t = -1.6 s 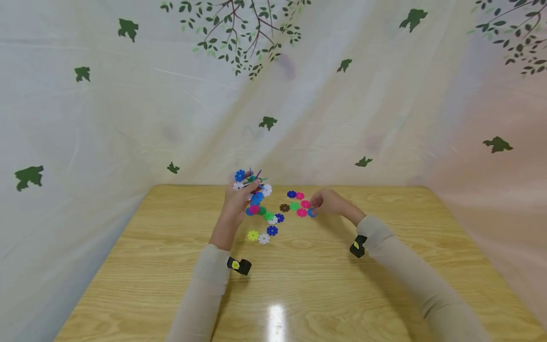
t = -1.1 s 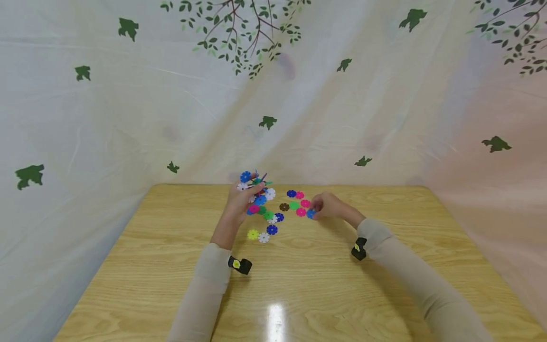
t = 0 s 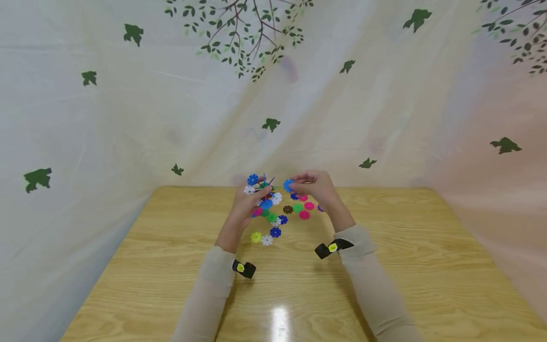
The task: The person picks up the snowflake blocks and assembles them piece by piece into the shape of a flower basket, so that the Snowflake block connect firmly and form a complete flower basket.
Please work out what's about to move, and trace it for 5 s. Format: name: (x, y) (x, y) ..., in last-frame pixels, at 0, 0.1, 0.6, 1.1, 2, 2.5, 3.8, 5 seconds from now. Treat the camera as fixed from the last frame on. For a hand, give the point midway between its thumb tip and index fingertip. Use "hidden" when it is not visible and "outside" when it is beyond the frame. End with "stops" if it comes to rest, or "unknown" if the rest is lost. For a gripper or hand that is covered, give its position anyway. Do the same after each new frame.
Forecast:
light blue snowflake block: (289, 185) (287, 185) (282, 188) (281, 189) (281, 189) (278, 193) (274, 193) (276, 197)
right hand: (292, 183) (289, 182) (285, 185) (283, 186) (283, 186) (281, 190) (326, 190) (333, 205)

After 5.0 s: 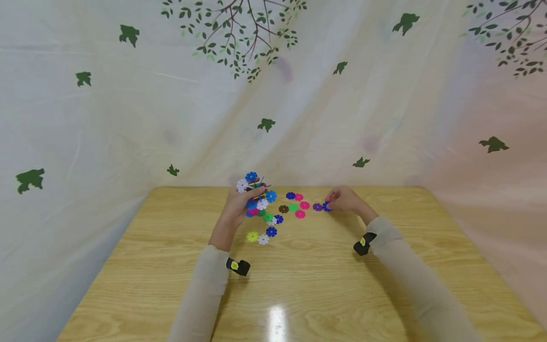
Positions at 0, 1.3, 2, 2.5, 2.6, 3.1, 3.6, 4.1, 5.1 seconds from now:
light blue snowflake block: (271, 197) (276, 200) (274, 198) (265, 199) (263, 200) (260, 200) (259, 198) (261, 200) (266, 203)
dark blue snowflake block: (327, 206) (278, 187) (274, 186) (272, 189) (269, 190) (269, 189) (266, 189) (268, 192) (273, 196)
right hand: (328, 205) (280, 185) (276, 184) (273, 188) (272, 189) (270, 190) (293, 179) (327, 197) (327, 207)

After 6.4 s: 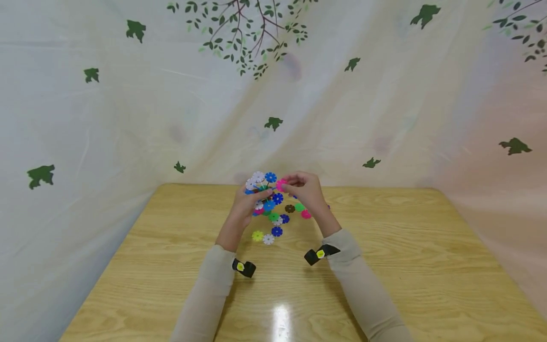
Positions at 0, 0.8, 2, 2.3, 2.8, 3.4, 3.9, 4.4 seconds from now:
multicolored snowflake block basket assembly: (265, 192) (264, 193) (266, 190) (266, 188) (277, 177) (263, 184) (260, 187) (263, 190)
pink snowflake block: (281, 185) (280, 187) (280, 186) (276, 182) (269, 177) (264, 173) (265, 175) (269, 178)
left hand: (269, 186) (270, 186) (261, 177) (263, 176) (260, 177) (266, 176) stops
right hand: (282, 182) (280, 185) (271, 183) (261, 200) (273, 182) (271, 179) (276, 187) (298, 194)

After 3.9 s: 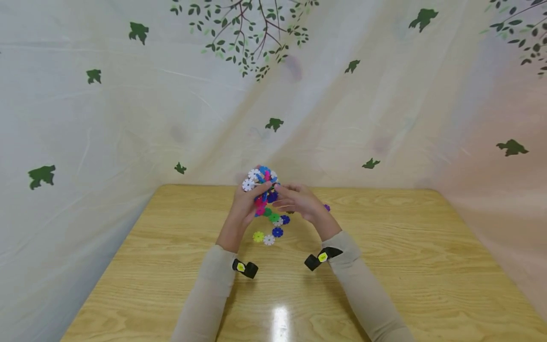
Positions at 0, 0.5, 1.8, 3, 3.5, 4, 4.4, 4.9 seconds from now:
multicolored snowflake block basket assembly: (262, 187) (264, 191) (269, 193) (271, 195) (271, 195) (271, 195) (270, 196) (266, 184)
pink snowflake block: (267, 176) (270, 178) (276, 183) hidden hidden hidden hidden hidden
pink snowflake block: (306, 215) (306, 215) (309, 220) (284, 182) (283, 185) (283, 187) (281, 186) (282, 181)
left hand: (266, 175) (267, 178) (275, 182) (279, 186) (280, 186) (279, 186) (277, 185) (271, 176)
right hand: (277, 188) (299, 194) (309, 218) (286, 178) (286, 180) (286, 183) (285, 181) (287, 175)

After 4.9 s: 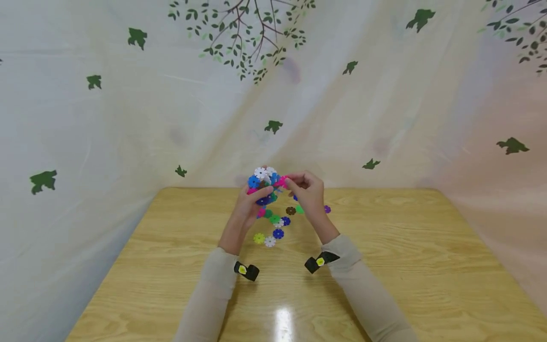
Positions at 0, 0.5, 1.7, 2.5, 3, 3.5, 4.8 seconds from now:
multicolored snowflake block basket assembly: (265, 186) (263, 189) (272, 195) stops
pink snowflake block: (281, 182) (281, 187) (290, 194) (291, 196) (289, 198) (290, 199) (288, 203)
purple snowflake block: (327, 209) hidden (325, 212) (287, 184) (285, 187) (283, 188) (288, 192)
left hand: (270, 178) (269, 181) (277, 189) stops
right hand: (286, 177) (286, 182) (326, 210) (288, 181) (287, 184) (285, 185) (292, 184)

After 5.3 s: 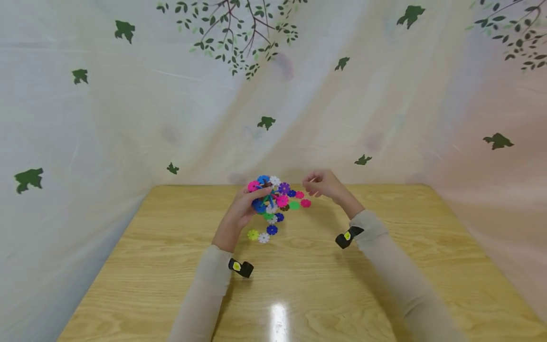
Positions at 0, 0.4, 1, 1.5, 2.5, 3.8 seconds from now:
multicolored snowflake block basket assembly: (269, 195) (274, 199) (272, 212) (272, 209) (270, 209) (264, 200)
pink snowflake block: (283, 201) (288, 206) (284, 220) (284, 218) (283, 218) (268, 215)
purple snowflake block: (285, 189) (290, 194) (288, 209) (287, 207) (285, 208) (275, 209)
pink snowflake block: (306, 203) (306, 202) (296, 195) (283, 194) (280, 196) (277, 198)
left hand: (271, 188) (277, 192) (277, 203) (277, 202) (275, 203) (264, 191)
right hand: (304, 184) (307, 202) (298, 193) (284, 193) (280, 195) (280, 193)

